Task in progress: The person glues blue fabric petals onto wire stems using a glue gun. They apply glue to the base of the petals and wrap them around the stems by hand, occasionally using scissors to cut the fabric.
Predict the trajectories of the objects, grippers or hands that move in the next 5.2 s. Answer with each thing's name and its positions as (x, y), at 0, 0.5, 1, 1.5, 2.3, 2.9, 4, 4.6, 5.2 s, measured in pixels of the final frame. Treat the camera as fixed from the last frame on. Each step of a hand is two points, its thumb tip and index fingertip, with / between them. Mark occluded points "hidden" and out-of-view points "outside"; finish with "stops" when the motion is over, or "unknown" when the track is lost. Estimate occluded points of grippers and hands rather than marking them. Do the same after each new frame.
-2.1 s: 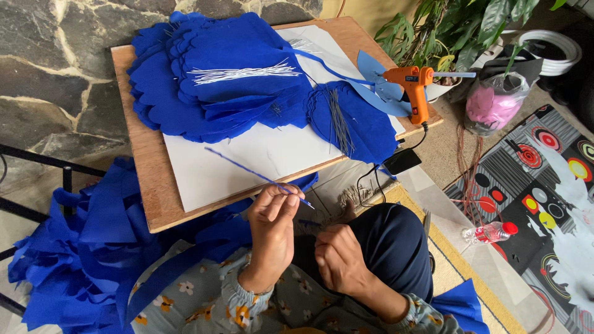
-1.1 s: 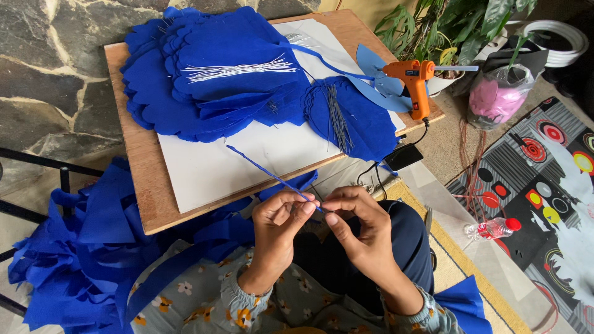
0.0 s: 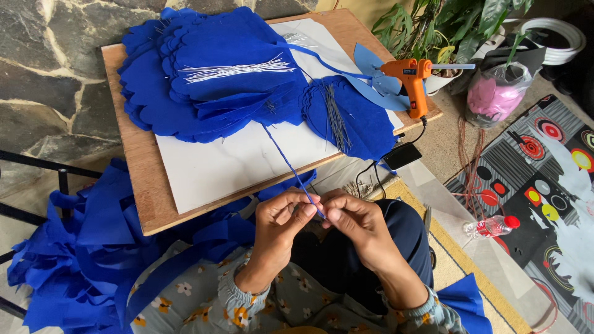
blue fabric-wrapped wire stem: (294, 172) (301, 170) (294, 171) (297, 171) (287, 174) (286, 177) (292, 173) (286, 175) (278, 169)
left hand: (314, 206)/(316, 205) (316, 207)/(318, 205) (311, 204)/(311, 202) (315, 210)/(314, 209) (313, 203)/(310, 200) (317, 205)/(316, 205) (317, 203)/(314, 203) (315, 203)/(314, 205) (304, 198)/(306, 200)
right hand: (330, 212)/(324, 215) (327, 210)/(325, 217) (331, 209)/(319, 214) (323, 220)/(319, 219) (332, 215)/(327, 202) (325, 214)/(325, 214) (324, 210)/(323, 209) (324, 213)/(325, 212) (343, 211)/(333, 205)

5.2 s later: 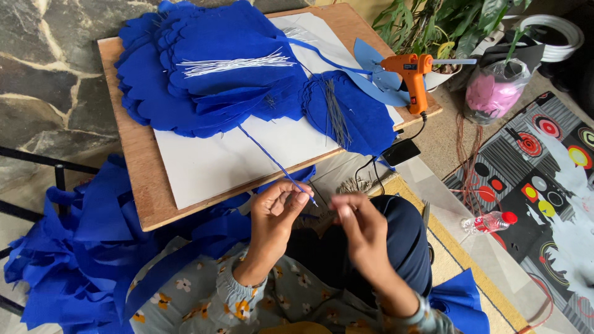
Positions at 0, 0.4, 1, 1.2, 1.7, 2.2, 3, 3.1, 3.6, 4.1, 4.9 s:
blue fabric-wrapped wire stem: (278, 165) (292, 166) (302, 166) (305, 167) (293, 174) (302, 178) (295, 174) (292, 173) (266, 171) (257, 169) (226, 173)
orange hot glue gun: (411, 73) (411, 73) (411, 73) (411, 73) (411, 73) (411, 73) (411, 73) (411, 73) (411, 73) (428, 73) (371, 206)
left hand: (305, 194)/(307, 196) (317, 202)/(319, 201) (319, 200)/(316, 202) (320, 203)/(319, 205) (322, 205)/(320, 212) (320, 200)/(321, 200) (323, 207)/(319, 211) (321, 204)/(318, 207) (298, 195)/(299, 199) (293, 193)/(295, 197) (267, 189)/(268, 195)
right hand: (343, 207)/(333, 201) (326, 204)/(316, 213) (323, 208)/(322, 211) (326, 208)/(327, 215) (328, 206)/(325, 215) (323, 206)/(324, 204) (327, 212)/(326, 218) (330, 210)/(326, 213) (432, 102)/(456, 88) (411, 83)/(414, 95) (361, 219)/(367, 215)

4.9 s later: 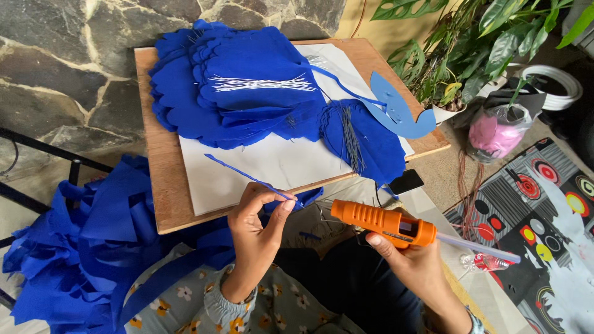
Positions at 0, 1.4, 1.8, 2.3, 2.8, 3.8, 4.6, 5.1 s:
blue fabric-wrapped wire stem: (252, 179) (262, 183) (265, 183) (264, 182) (252, 176) (259, 176) (267, 189) (270, 189)
orange hot glue gun: (385, 225) (375, 231) (374, 232) (373, 235) (391, 231) (419, 100) stops
left hand: (289, 198)/(288, 204) (295, 199)/(294, 206) (296, 200)/(295, 206) (297, 200)/(296, 205) (290, 200)/(288, 202) (293, 197)/(289, 199) (302, 207)/(298, 211) (303, 210)/(302, 215)
right hand: (371, 237)/(377, 234) (364, 243)/(366, 239) (363, 245)/(365, 239) (361, 246)/(372, 247) (378, 240)/(374, 239) (407, 112)/(419, 118) (308, 218)/(311, 212) (312, 218)/(311, 219)

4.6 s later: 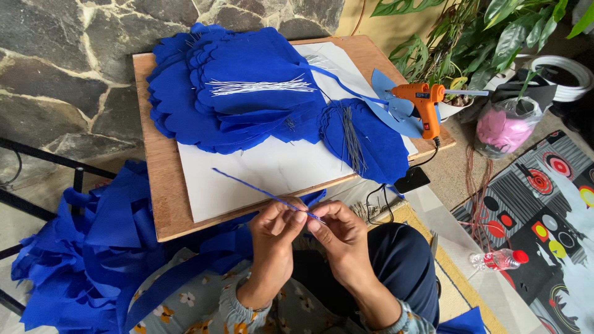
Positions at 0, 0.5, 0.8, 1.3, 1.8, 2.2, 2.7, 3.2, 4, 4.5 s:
blue fabric-wrapped wire stem: (268, 195) (271, 194) (280, 202) (291, 201) (291, 187) (272, 190) (277, 205) (277, 200) (277, 220) (280, 209)
left hand: (304, 212)/(300, 216) (305, 216)/(304, 220) (314, 223)/(315, 225) (324, 230)/(318, 234) (311, 210)/(310, 216) (306, 211)/(303, 216) (316, 218)/(313, 218) (310, 216)/(305, 218) (319, 225)/(324, 227) (316, 226)/(314, 226)
right hand: (311, 223)/(314, 217) (314, 224)/(314, 225) (336, 221)/(322, 227) (324, 239)/(325, 243) (320, 222)/(320, 219) (380, 228)/(372, 227) (324, 226)/(326, 222) (335, 241)/(330, 239) (345, 224)/(328, 223) (324, 242)/(320, 248)

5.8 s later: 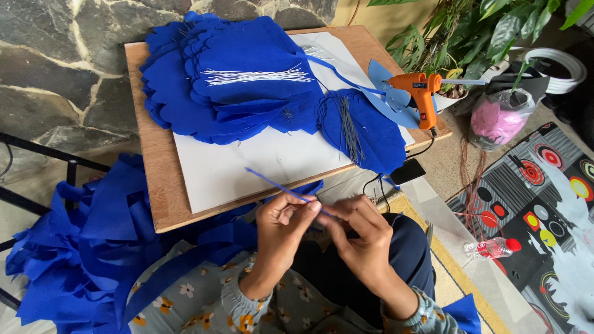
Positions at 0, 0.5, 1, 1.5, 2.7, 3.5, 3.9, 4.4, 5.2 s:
blue fabric-wrapped wire stem: (291, 192) (299, 186) (300, 188) (301, 207) hidden hidden (372, 137) hidden hidden
left hand: (316, 205)/(309, 209) (304, 199)/(300, 190) (306, 199)/(302, 191) (286, 195)/(283, 194) (217, 167)/(219, 160) (204, 164)/(205, 158) (196, 164)/(195, 159) (196, 162)/(198, 157) (200, 162)/(201, 157)
right hand: (318, 218)/(324, 209) (326, 222)/(325, 218) (327, 226)/(323, 217) (332, 239)/(324, 228) (389, 143)/(389, 142) (436, 144)/(430, 138) (376, 143)/(381, 139) (386, 132)/(384, 128) (382, 117)/(383, 122)

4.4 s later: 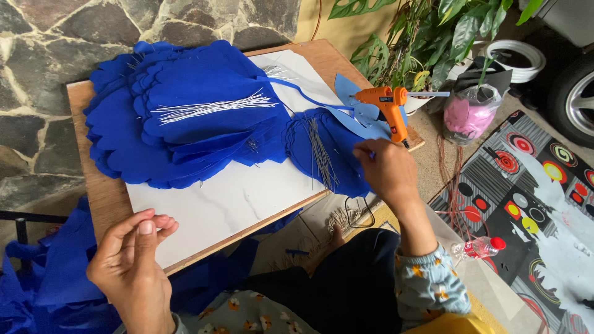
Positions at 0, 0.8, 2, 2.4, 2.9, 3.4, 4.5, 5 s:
left hand: (146, 221)/(149, 215) (149, 223)/(152, 214) (150, 224)/(155, 214) (197, 226)/(197, 218) (207, 218)/(210, 213) (210, 217)/(213, 212) stops
right hand: (358, 153)/(355, 148) (352, 139)/(353, 143) (347, 113)/(343, 118) (357, 154)/(351, 154) (346, 160)/(345, 154) (372, 174)/(366, 162) (358, 173)/(354, 161) (357, 172)/(352, 162)

